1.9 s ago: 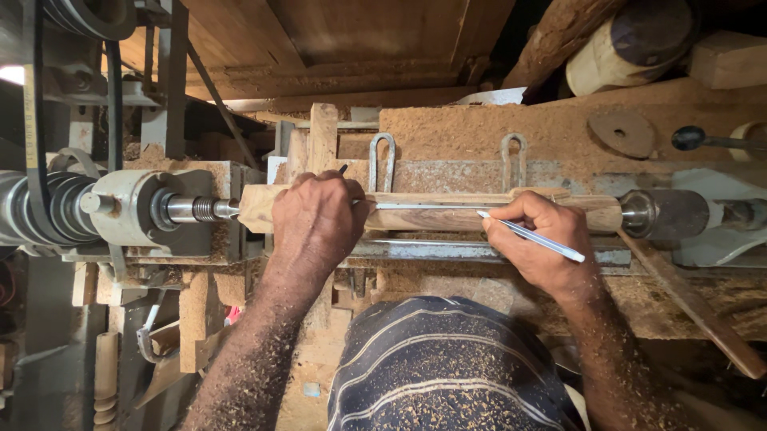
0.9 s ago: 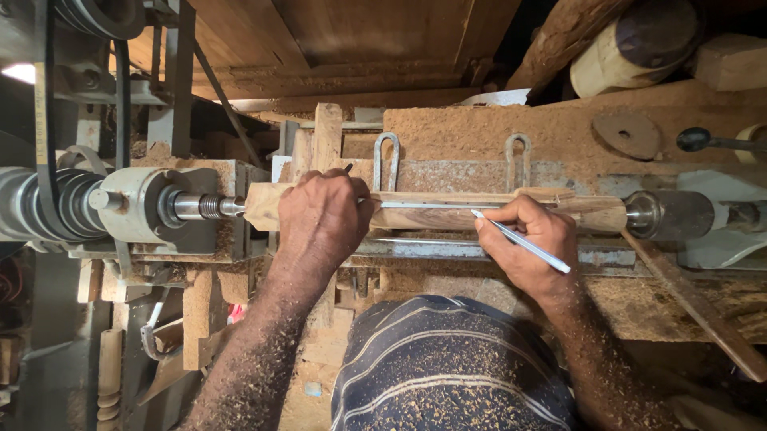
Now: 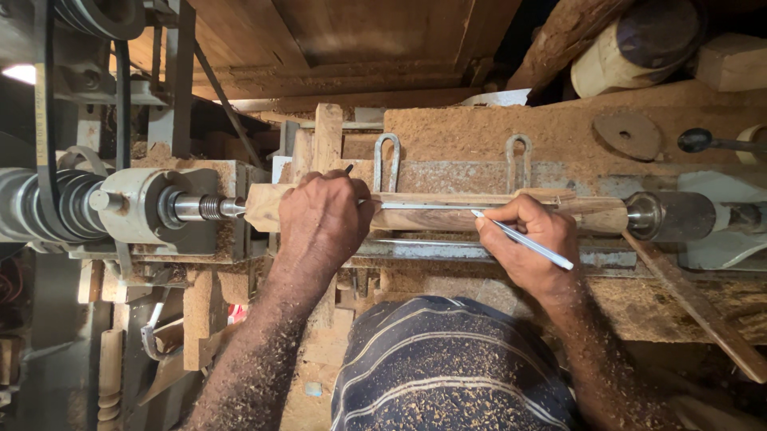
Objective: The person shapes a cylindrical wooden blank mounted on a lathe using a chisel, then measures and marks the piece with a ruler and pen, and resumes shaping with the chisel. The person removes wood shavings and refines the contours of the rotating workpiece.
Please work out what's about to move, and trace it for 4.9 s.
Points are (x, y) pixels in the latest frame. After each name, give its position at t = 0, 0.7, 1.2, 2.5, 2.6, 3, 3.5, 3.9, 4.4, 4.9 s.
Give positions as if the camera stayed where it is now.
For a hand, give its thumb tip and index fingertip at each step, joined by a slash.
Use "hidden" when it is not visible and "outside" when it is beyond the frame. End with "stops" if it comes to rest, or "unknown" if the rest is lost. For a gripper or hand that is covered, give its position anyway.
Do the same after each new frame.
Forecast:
blue tape measure: (404, 206) (388, 176) (341, 328) (553, 309) (590, 317) (636, 314) (641, 316) stops
white and blue pen: (523, 239) (575, 246) (453, 346) (600, 346) (629, 356) (723, 372) (611, 343) (603, 283) (600, 270) (598, 265)
cylindrical wooden blank: (436, 213) (436, 213) (436, 213) (436, 213) (436, 213) (441, 215) (424, 215) stops
left hand: (373, 205)/(361, 203) (355, 191)/(346, 190) (317, 314)/(346, 312) (495, 316)/(478, 240) (492, 313)/(473, 239) (512, 228)/(487, 169) (521, 186)/(457, 216) (515, 204)/(465, 204) (509, 206)/(457, 209) (502, 186)/(453, 221)
right hand: (482, 222)/(493, 219) (529, 225)/(532, 223) (409, 354)/(404, 321) (581, 334)/(607, 318) (619, 336)/(653, 334) (708, 343)/(729, 328) (598, 330)/(596, 294) (606, 304)/(609, 272) (602, 293)/(605, 262) (600, 287)/(601, 260)

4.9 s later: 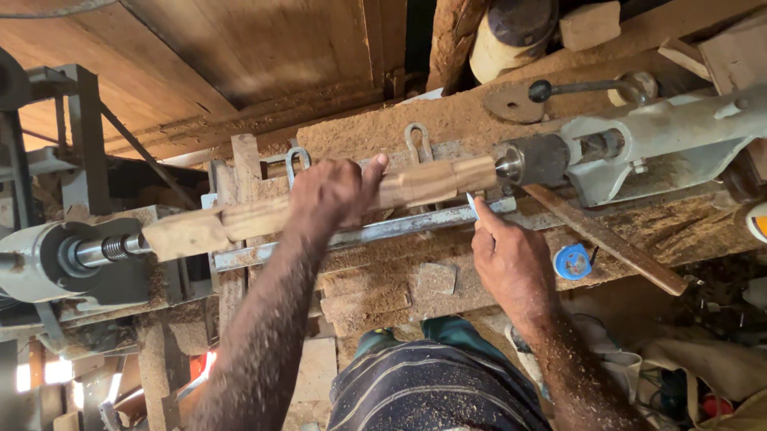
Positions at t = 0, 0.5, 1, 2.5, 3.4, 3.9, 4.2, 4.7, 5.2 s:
white and blue pen: (473, 207) (471, 204) (468, 206) (423, 235) (385, 232) stops
left hand: (382, 160)/(351, 202) (382, 153)/(354, 194) (381, 147)/(351, 191) (333, 176)/(319, 209) (322, 193)/(299, 202) (326, 179)/(301, 207) (324, 160)/(302, 203) (333, 170)/(309, 195) (335, 182)/(304, 223)
right hand: (478, 225)/(477, 203) (475, 225)/(476, 200) (471, 226)/(471, 200) (435, 259)/(434, 227) (388, 249)/(391, 224) stops

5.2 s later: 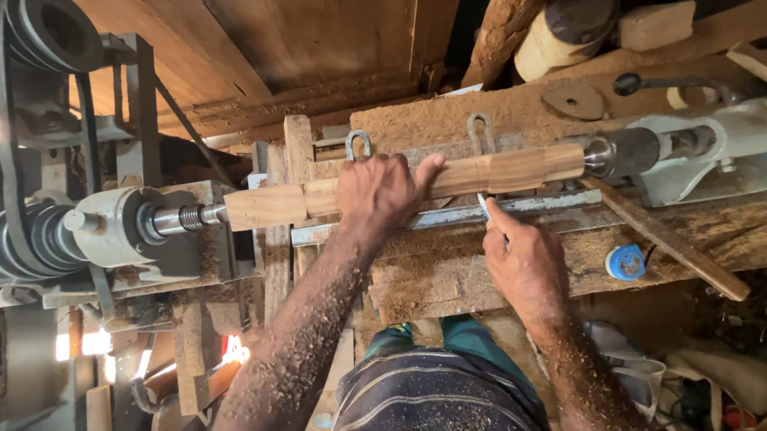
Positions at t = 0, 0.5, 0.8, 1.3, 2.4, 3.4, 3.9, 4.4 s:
white and blue pen: (484, 207) (483, 209) (461, 215) (458, 213) (455, 210) (456, 214) (453, 217) (444, 216)
left hand: (439, 155)/(398, 197) (430, 147)/(386, 186) (420, 156)/(372, 195) (422, 161)/(376, 191) (428, 169)/(387, 190) (420, 158)/(381, 197) (417, 144)/(380, 184) (420, 153)/(379, 192)
right hand: (490, 223)/(488, 200) (489, 231)/(488, 203) (464, 236)/(465, 208) (463, 234)/(465, 208) (461, 231)/(461, 206) (462, 233)/(461, 210) (459, 239)/(461, 213) (449, 238)/(451, 211)

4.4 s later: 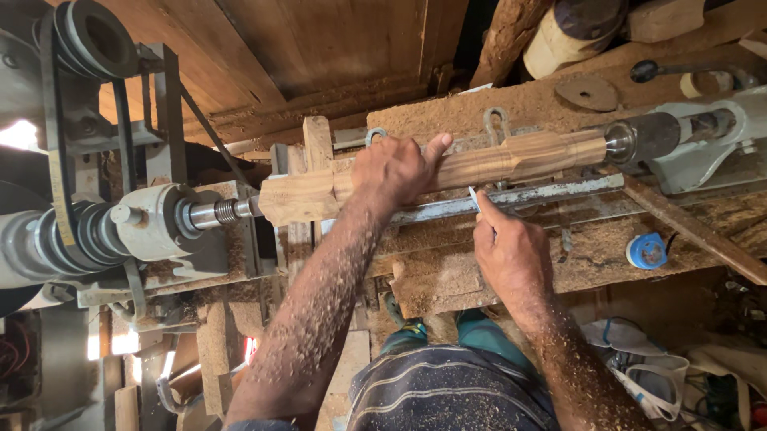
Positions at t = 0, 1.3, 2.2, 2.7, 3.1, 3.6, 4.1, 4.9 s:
white and blue pen: (475, 199) (473, 198) (473, 199) (483, 200) (486, 202) (369, 223) (356, 220) (354, 219)
cylindrical wooden blank: (435, 172) (433, 172) (432, 172) (445, 172) (449, 172) (418, 176) (408, 176) (394, 177)
left hand: (449, 139)/(408, 179) (450, 125)/(418, 159) (452, 131)/(417, 158) (461, 130)/(427, 168) (428, 156)/(395, 159) (317, 180)/(297, 189) (311, 182)/(288, 185) (317, 199)/(283, 187)
right hand: (480, 219)/(481, 194) (478, 218)/(477, 195) (477, 217)/(477, 195) (490, 215)/(486, 194) (494, 221)/(489, 195) (374, 244)/(376, 217) (358, 241)/(363, 216) (357, 240)/(362, 215)

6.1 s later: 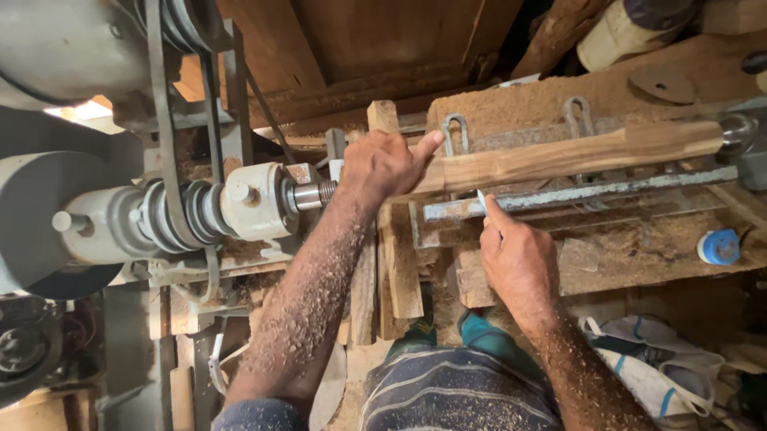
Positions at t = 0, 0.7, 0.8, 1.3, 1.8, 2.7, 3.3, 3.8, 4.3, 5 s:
white and blue pen: (483, 202) (466, 212) (461, 210) (459, 208) (459, 207) (459, 206) (459, 207) (459, 206) (458, 232) (685, 241)
cylindrical wooden blank: (533, 162) (534, 161) (534, 160) (536, 161) (533, 163) (534, 160) (534, 161) (533, 159) (499, 168) (465, 178)
left hand: (442, 134)/(395, 168) (439, 155)/(397, 176) (440, 157)/(397, 170) (443, 170)/(397, 168) (446, 149)/(394, 165) (437, 145)/(400, 162) (442, 157)/(397, 163) (427, 154)/(401, 153) (403, 158)/(375, 180) (418, 158)/(397, 169)
right hand: (489, 221)/(487, 198) (471, 236)/(473, 204) (467, 235)/(469, 205) (463, 230)/(466, 201) (462, 228)/(464, 201) (464, 224)/(463, 201) (465, 226)/(462, 201) (465, 226)/(464, 202) (470, 252)/(471, 224) (696, 232)/(686, 228)

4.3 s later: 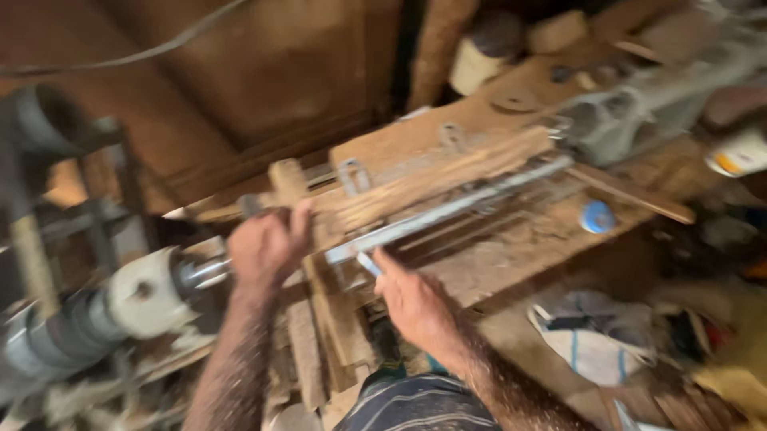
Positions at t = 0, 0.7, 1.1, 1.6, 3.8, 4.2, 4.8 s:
white and blue pen: (369, 265) (568, 220) (579, 202) stops
cylindrical wooden blank: (407, 195) (401, 206) (404, 197) (401, 192) (436, 171) stops
flat pointed chisel: hidden hidden hidden hidden (461, 329) (469, 282) (574, 201)
left hand: (304, 209)/(285, 235) (315, 206)/(302, 220) (331, 194)/(324, 210) (335, 179)/(325, 206) (474, 310)/(474, 314) (488, 276)/(492, 283) (570, 190)/(572, 194)
right hand: (383, 280)/(379, 254) (571, 210)/(564, 209) (573, 198)/(570, 213) (580, 208)/(588, 217) unknown

